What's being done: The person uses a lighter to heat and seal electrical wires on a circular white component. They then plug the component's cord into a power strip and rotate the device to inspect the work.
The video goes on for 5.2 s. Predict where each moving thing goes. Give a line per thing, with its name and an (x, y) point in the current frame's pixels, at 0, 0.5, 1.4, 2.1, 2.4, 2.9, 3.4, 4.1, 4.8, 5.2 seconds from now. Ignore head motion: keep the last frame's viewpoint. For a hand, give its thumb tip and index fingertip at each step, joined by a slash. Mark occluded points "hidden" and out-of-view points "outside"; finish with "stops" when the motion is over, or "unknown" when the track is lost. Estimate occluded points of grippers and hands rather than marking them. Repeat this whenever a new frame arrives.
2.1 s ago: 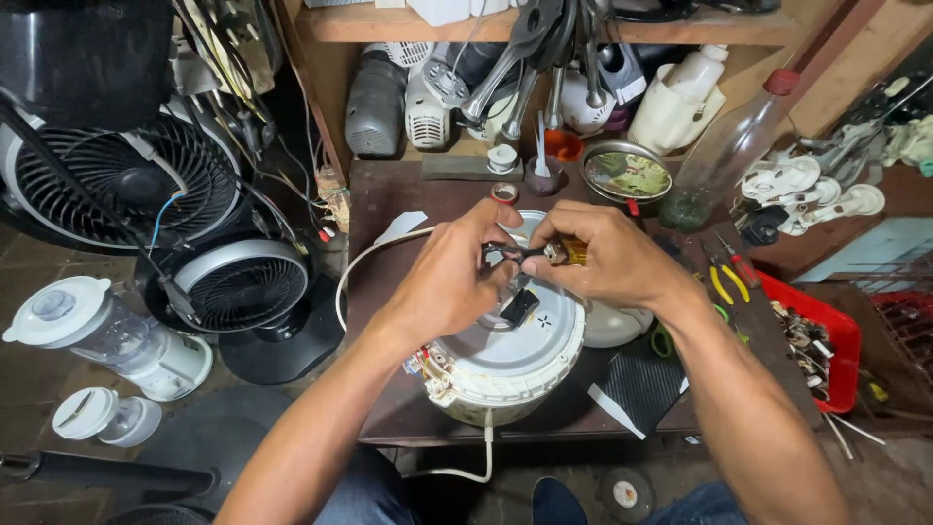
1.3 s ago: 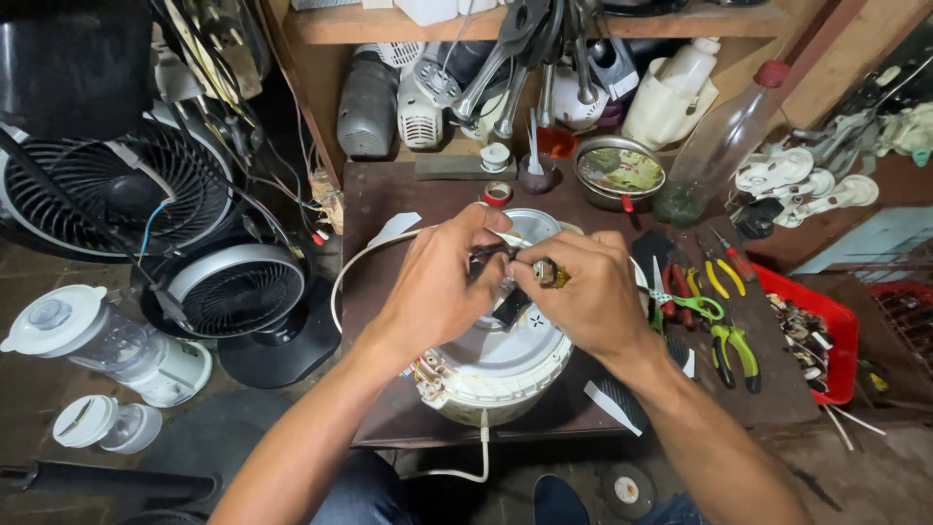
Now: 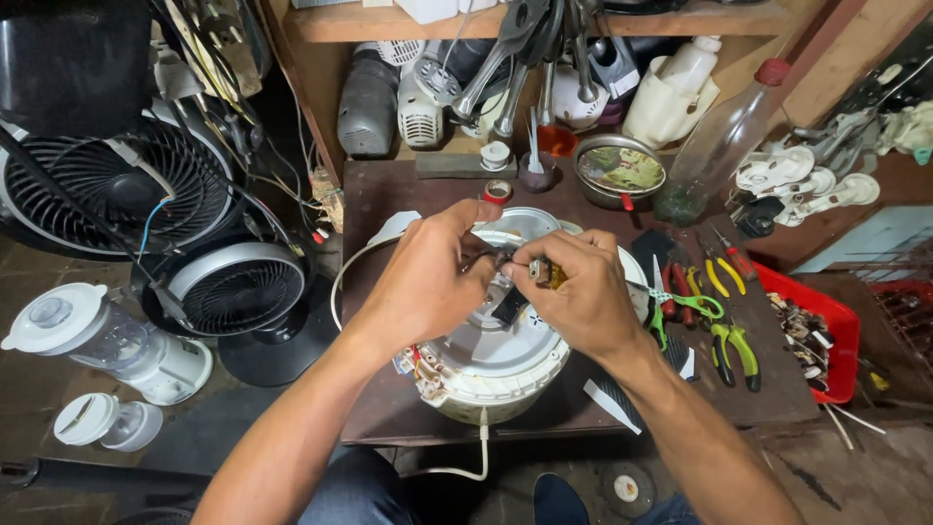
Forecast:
yellow lighter: (547, 273) (546, 284) (564, 260) (568, 260) (565, 259) (556, 271) (541, 274) (544, 278) (556, 265) (565, 258)
left hand: (484, 264)/(499, 219) (486, 267)/(494, 213) (509, 275)/(516, 243) (494, 272)/(512, 256) (501, 275)/(512, 254) (501, 267)/(506, 243) (497, 273)/(508, 254) (491, 260)/(500, 236) (518, 276)/(527, 234) (513, 268)/(524, 224)
right hand: (512, 267)/(514, 265) (505, 282)/(508, 265) (536, 264)/(538, 259) (527, 259)/(531, 249) (518, 256)/(526, 248) (516, 259)/(520, 258) (507, 267)/(499, 265) (492, 291)/(512, 268) (534, 261)/(528, 255) (523, 256)/(523, 247)

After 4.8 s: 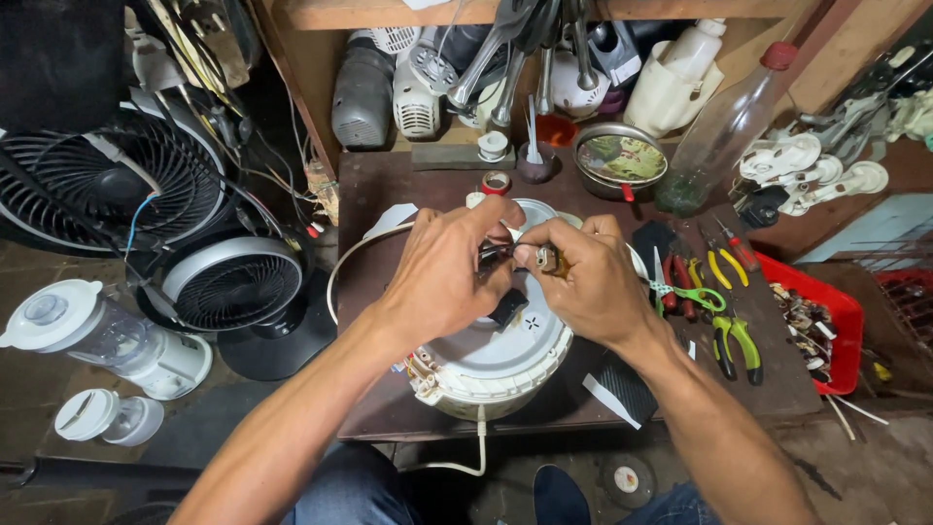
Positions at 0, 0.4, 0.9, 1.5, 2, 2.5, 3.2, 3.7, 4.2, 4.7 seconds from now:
yellow lighter: (553, 260) (562, 252) (539, 276) (542, 261) (548, 250) (553, 242) (559, 252) (554, 249) (579, 259) (563, 286)
left hand: (513, 272)/(523, 227) (508, 263)/(519, 217) (486, 246)/(494, 197) (484, 250)/(493, 236) (479, 262)/(504, 226) (495, 259)/(505, 231) (508, 266)/(511, 229) (502, 265)/(514, 219) (491, 265)/(504, 223) (477, 253)/(490, 240)
right hand: (530, 256)/(524, 250) (519, 250)/(519, 241) (508, 255)/(498, 253) (508, 257)/(503, 251) (516, 260)/(514, 258) (506, 250)/(516, 237) (510, 271)/(523, 236) (507, 262)/(513, 251) (539, 262)/(557, 226) (536, 303)/(519, 276)

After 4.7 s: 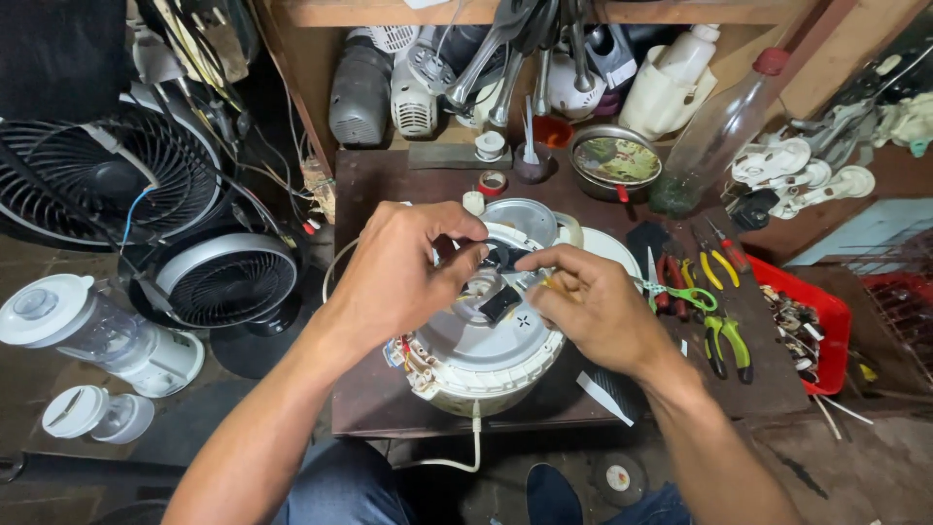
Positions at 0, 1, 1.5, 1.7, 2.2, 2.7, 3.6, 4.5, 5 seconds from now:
yellow lighter: (560, 284) (540, 274) (539, 273) (539, 272) (549, 267) (537, 263) (598, 269) (554, 288) (632, 263)
left hand: (476, 250)/(489, 237) (471, 257)/(491, 247) (473, 263)/(490, 251) (474, 262)/(491, 250) (471, 260)/(486, 244) (471, 267)/(483, 254) (460, 288)/(473, 275) (455, 296)/(466, 287) (474, 330)/(477, 319)
right hand: (534, 301)/(517, 274) (522, 290)/(522, 270) (521, 291)/(520, 269) (525, 290)/(522, 266) (492, 296)/(521, 236) (485, 275)/(496, 250) (549, 279)/(551, 265) (541, 299)/(516, 296) (585, 278)/(584, 268)

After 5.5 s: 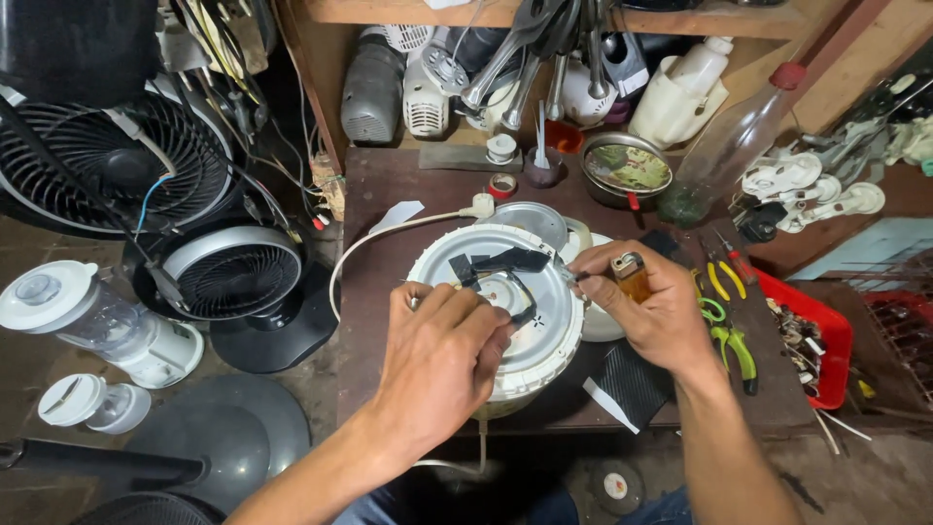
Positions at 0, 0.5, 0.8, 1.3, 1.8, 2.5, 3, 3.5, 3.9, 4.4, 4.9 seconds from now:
yellow lighter: (633, 277) (575, 296) (569, 298) (572, 293) (565, 300) (568, 299) (574, 290) (593, 221) (579, 240) (575, 277) (602, 272)
left hand: (502, 330)/(505, 326) (483, 352)/(511, 320) (483, 351)/(510, 321) (449, 367)/(485, 336) (474, 349)/(494, 317) (475, 349)/(509, 299) (468, 349)/(495, 292) (479, 337)/(492, 255) (483, 330)/(495, 247) (479, 332)/(489, 246) (478, 333)/(508, 251)
right hand: (585, 283)/(585, 275) (570, 306)/(544, 296) (591, 304)/(546, 298) (578, 303)/(544, 293) (593, 323)/(540, 311) (596, 301)/(542, 298) (602, 299)/(525, 281) (553, 238)/(550, 226) (539, 266)/(539, 259) (530, 291)/(540, 283) (557, 278)/(568, 274)

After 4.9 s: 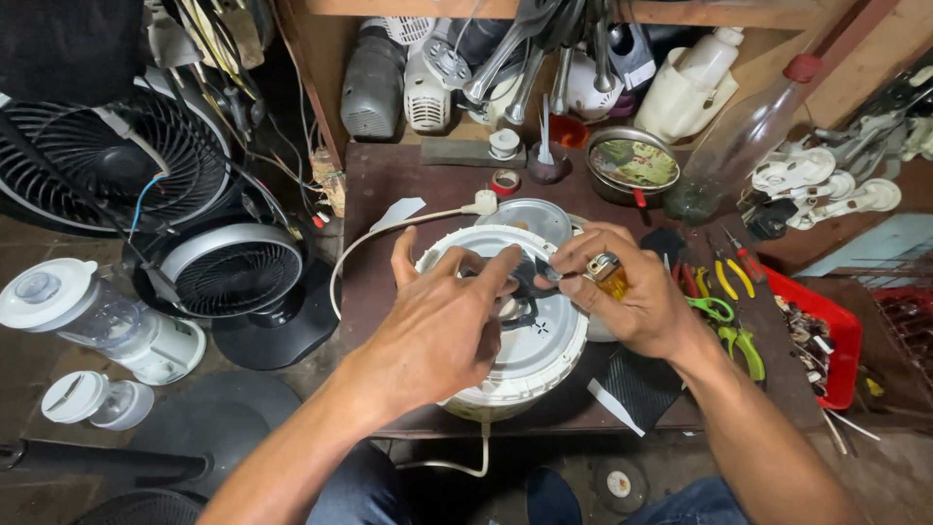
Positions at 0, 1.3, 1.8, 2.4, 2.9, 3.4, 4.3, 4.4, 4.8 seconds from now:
yellow lighter: (609, 276) (539, 334) (518, 343) (546, 339) (552, 331) (594, 306) (561, 309) stops
left hand: (481, 338)/(512, 253) (455, 338)/(471, 326) (456, 333)/(476, 280) (436, 347)/(490, 294) (444, 330)/(491, 282) (505, 344)/(503, 291) (471, 337)/(485, 340) (464, 339)/(482, 344) (500, 351)/(497, 347)
right hand: (563, 282)/(574, 277) (550, 338)/(507, 317) (532, 345)/(498, 322) (539, 359)/(497, 306) (562, 351)/(511, 299) (557, 322)/(552, 300) (527, 321)/(533, 305) (524, 318)/(535, 306) (530, 316)/(528, 299)

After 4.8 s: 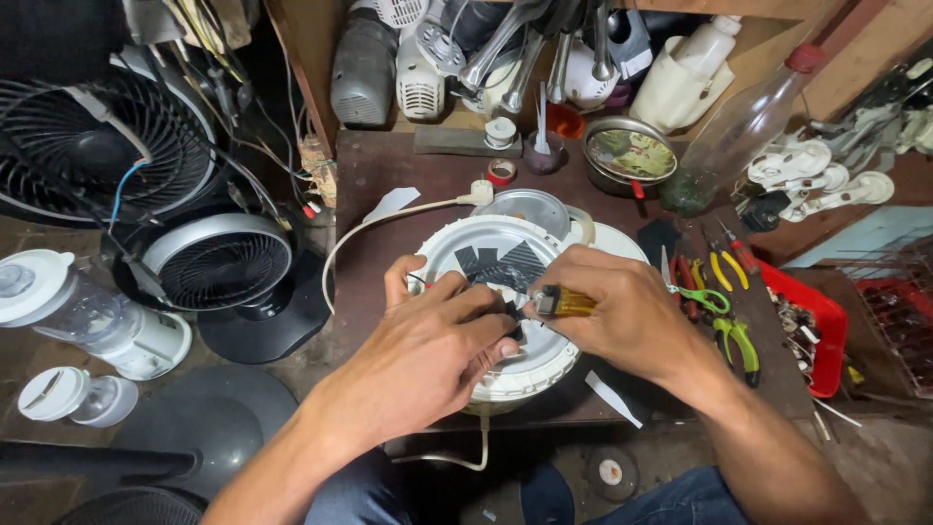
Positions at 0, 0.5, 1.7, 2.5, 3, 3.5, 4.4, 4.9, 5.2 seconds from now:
yellow lighter: (566, 303) (557, 338) (535, 300) (513, 320) (590, 257) (613, 245) (615, 213) (618, 225) (616, 240)
round white rice cooker body: (496, 314) (496, 314) (496, 314) (486, 316) (495, 310) (501, 303) (505, 295) (502, 296) (501, 303)
left hand: (505, 347)/(501, 343) (505, 350)/(491, 345) (498, 369)/(480, 351) (390, 389)/(395, 398) (497, 396)/(395, 334) (501, 396)/(401, 326) (397, 302)/(350, 245) (443, 237)/(440, 198) (434, 229)/(443, 213)
right hand: (533, 311)/(532, 293) (529, 343)/(510, 323) (522, 323)/(563, 329) (505, 336)/(482, 323) (556, 254)/(543, 242) (569, 238)/(555, 225) (552, 233)/(556, 204) (564, 224)/(562, 205) (565, 214)/(555, 216)

